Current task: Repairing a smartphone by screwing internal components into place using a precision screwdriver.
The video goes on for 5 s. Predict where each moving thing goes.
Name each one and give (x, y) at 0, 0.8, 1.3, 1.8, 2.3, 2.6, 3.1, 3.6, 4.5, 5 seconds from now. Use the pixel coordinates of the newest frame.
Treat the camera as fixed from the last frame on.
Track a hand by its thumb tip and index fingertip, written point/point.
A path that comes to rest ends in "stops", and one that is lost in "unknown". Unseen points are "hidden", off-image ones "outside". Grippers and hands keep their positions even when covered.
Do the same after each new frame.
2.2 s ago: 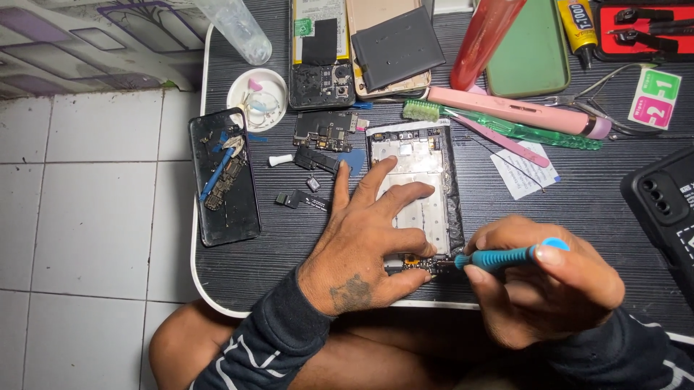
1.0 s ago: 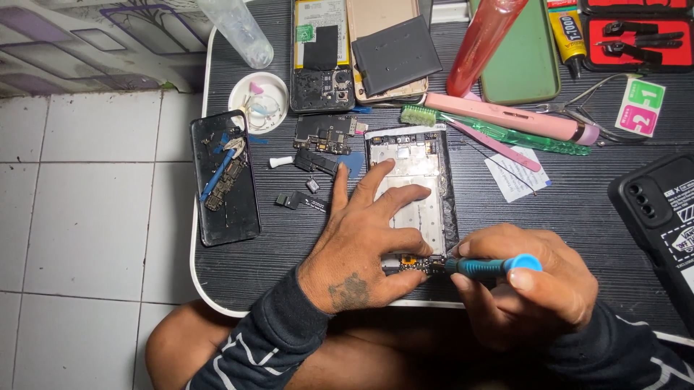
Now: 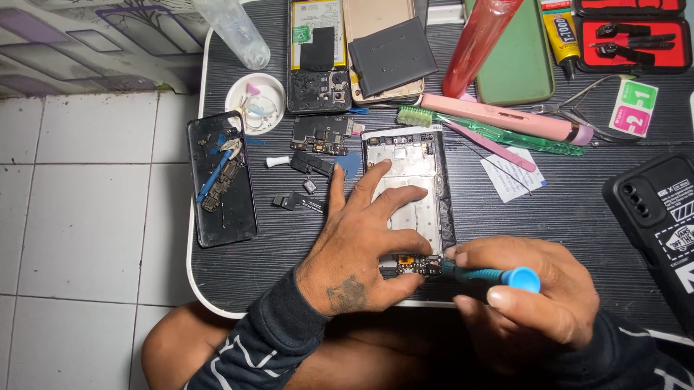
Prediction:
blue precision screwdriver: (483, 276) (462, 270) (461, 270) (456, 274) (465, 298) (463, 301) (458, 279) (450, 283) (451, 279) (446, 286)
left hand: (415, 279)/(422, 258) (417, 276)/(429, 259) (418, 276)/(428, 259) (416, 276)/(427, 246) (426, 279)/(414, 273) stops
right hand: (460, 299)/(496, 295) (486, 289)/(473, 277) (484, 279)/(467, 274) (475, 283)/(461, 282) (474, 288)/(453, 287) (476, 294)/(448, 290) (481, 270)/(459, 260) (458, 275)/(449, 268) (484, 277)/(452, 254) (468, 274)/(441, 268)

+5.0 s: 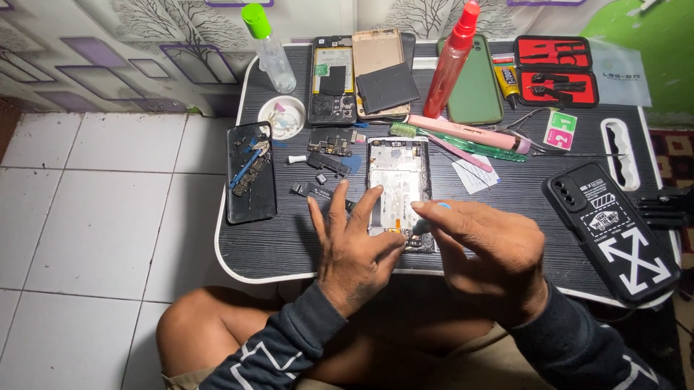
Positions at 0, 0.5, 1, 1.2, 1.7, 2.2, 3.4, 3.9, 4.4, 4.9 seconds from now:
right hand: (439, 217)/(420, 209) (421, 223)/(419, 201) (436, 219)/(423, 195) (426, 212)/(416, 202) (436, 216)/(422, 194) (425, 211)/(420, 201) (436, 204)/(429, 195) (442, 218)/(420, 198) (436, 212)/(430, 191) (441, 212)/(428, 193)

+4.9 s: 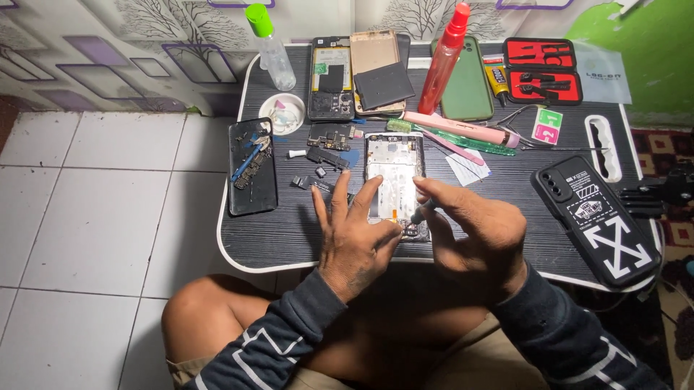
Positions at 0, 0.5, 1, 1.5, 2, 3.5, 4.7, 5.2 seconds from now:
blue precision screwdriver: (424, 209) (426, 208) (422, 209) (436, 204) (472, 210) (433, 205) (430, 220) (430, 219)
right hand: (434, 204)/(421, 185) (430, 202)/(423, 181) (433, 203)/(417, 179) (444, 192)/(454, 161) (474, 176)/(467, 147) (440, 225)/(412, 207) (434, 236)/(417, 236) (434, 235)/(417, 233)

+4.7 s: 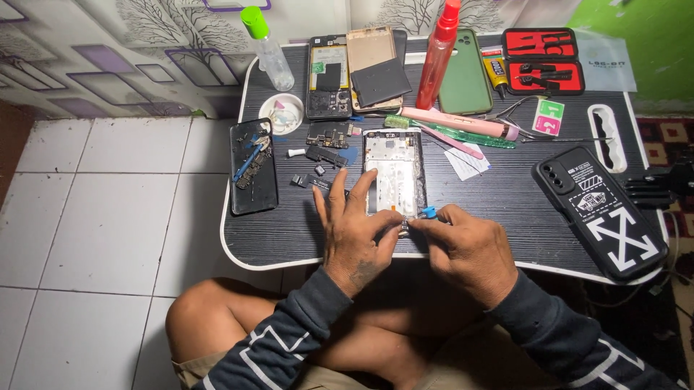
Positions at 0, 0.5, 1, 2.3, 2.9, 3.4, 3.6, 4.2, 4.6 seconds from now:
blue precision screwdriver: (429, 214) (430, 214) (448, 201) (427, 209) (428, 208) (423, 208) (418, 206) (414, 206) (411, 209)
right hand: (434, 230)/(417, 230) (434, 229)/(416, 227) (451, 203)/(495, 148) (433, 208)/(439, 176) (435, 204)/(443, 172) (424, 206)/(426, 183) (430, 204)/(414, 180) (419, 198)/(409, 181) (418, 200)/(404, 191)

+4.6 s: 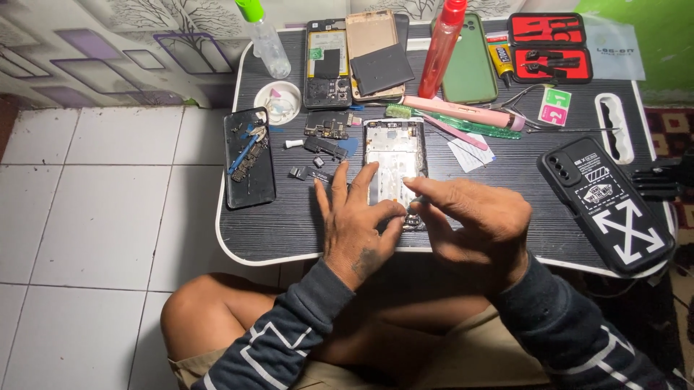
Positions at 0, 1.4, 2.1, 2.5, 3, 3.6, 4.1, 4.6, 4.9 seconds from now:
blue precision screwdriver: (418, 204) (420, 203) (422, 204) (419, 203) (423, 200) (426, 198) stops
right hand: (424, 194)/(410, 184) (428, 195)/(417, 182) (431, 191)/(421, 179) (423, 195)/(410, 180) (429, 191)/(416, 167) (423, 190)/(417, 175) (439, 184)/(423, 161) (432, 184)/(425, 153) (428, 188)/(423, 148)

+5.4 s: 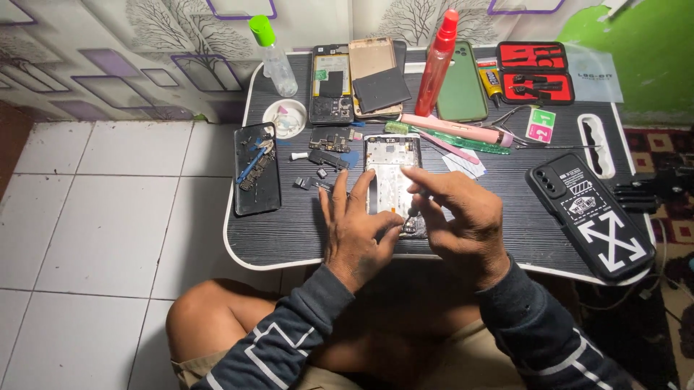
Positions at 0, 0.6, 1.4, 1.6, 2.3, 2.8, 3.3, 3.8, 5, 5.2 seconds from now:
blue precision screwdriver: (418, 205) (418, 203) (419, 206) (418, 203) (417, 206) (425, 202) (441, 196) (452, 197) (454, 203) (454, 203)
right hand: (418, 195)/(407, 174) (420, 196)/(412, 166) (416, 200)/(414, 174) (421, 197)/(415, 166) (414, 200)/(410, 177) (429, 197)/(435, 156) (450, 185)/(475, 138) (465, 184)/(495, 142) (467, 190)/(501, 153) (468, 188)/(502, 153)

